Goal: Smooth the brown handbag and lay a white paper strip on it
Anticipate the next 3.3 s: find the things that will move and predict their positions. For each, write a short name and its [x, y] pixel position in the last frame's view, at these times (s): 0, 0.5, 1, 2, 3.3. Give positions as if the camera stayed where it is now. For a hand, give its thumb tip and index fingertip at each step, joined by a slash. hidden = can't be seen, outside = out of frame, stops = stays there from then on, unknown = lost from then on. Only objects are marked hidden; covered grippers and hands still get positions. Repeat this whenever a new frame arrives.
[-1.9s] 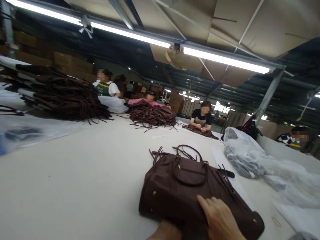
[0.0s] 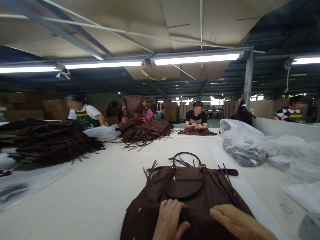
brown handbag: [189, 202] [179, 190] [184, 184] [183, 187] [183, 192]
right hand: [211, 213]/[217, 226] [192, 173]/[188, 172] [203, 172]/[201, 171] [203, 164]/[203, 157] [193, 154]/[194, 154]

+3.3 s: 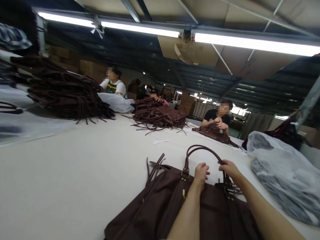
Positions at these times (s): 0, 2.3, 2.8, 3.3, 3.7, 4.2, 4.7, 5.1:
brown handbag: [193, 212] hidden [188, 194] [184, 195] stops
small white paper tie: hidden outside [239, 205] [221, 166] [221, 166] [224, 155] [220, 144] [219, 143]

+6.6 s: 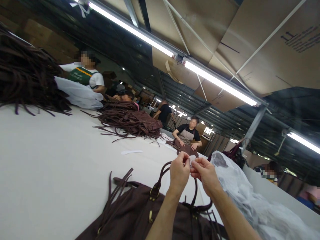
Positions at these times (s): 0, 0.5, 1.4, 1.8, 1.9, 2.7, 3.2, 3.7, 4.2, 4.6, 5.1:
brown handbag: [155, 222] [154, 222] [155, 223] [158, 230] [162, 230] outside outside outside outside outside outside
small white paper tie: [191, 160] [191, 163] [193, 163] [195, 161] [193, 185] stops
left hand: [188, 161]/[189, 161] [187, 162]/[191, 163] [187, 167]/[191, 170] [183, 170]/[190, 170] [181, 167]/[187, 165] outside outside outside outside unknown
right hand: [192, 162]/[194, 163] [191, 160]/[192, 162] [198, 152]/[198, 155] [204, 151]/[204, 152] [204, 155]/[205, 150] outside outside outside outside outside outside

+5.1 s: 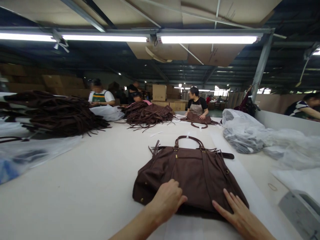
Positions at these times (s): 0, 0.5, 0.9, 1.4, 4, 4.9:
wide white paper strip: [189, 227] [189, 227] [189, 227] [189, 227] [182, 137] [188, 142]
left hand: [186, 202]/[182, 201] [195, 228]/[202, 205] [160, 208]/[172, 191] [143, 195]/[145, 198] unknown
right hand: [238, 214]/[215, 204] [210, 200]/[201, 193] [192, 211]/[184, 195] [190, 217]/[179, 204] [195, 140]/[202, 135] [192, 144]/[193, 146]

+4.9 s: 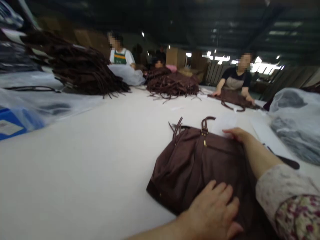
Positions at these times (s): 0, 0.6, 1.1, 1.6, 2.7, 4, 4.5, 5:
brown handbag: [218, 177] [223, 178] [220, 180] [220, 179] [237, 198] stops
wide white paper strip: [221, 127] [233, 111] [231, 97] [240, 132] [230, 184] [226, 188] [232, 195] [240, 203]
left hand: [246, 234]/[241, 204] [250, 232]/[244, 205] [248, 229]/[242, 202] [234, 220]/[233, 199] [210, 207]/[211, 213] [210, 219]/[230, 217] [215, 229]/[232, 222] [223, 238]/[238, 229]
right hand: [224, 129]/[226, 133] [231, 125]/[232, 124] [229, 122]/[230, 120] [234, 154]/[230, 156] [244, 220]/[225, 209] unknown

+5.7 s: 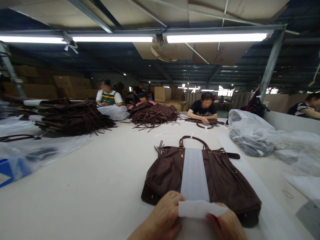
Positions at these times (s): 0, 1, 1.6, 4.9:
wide white paper strip: [195, 183] [193, 179] [194, 175] [193, 171]
right hand: [211, 216]/[208, 213] [207, 197]/[203, 188] [205, 193]/[202, 194] unknown

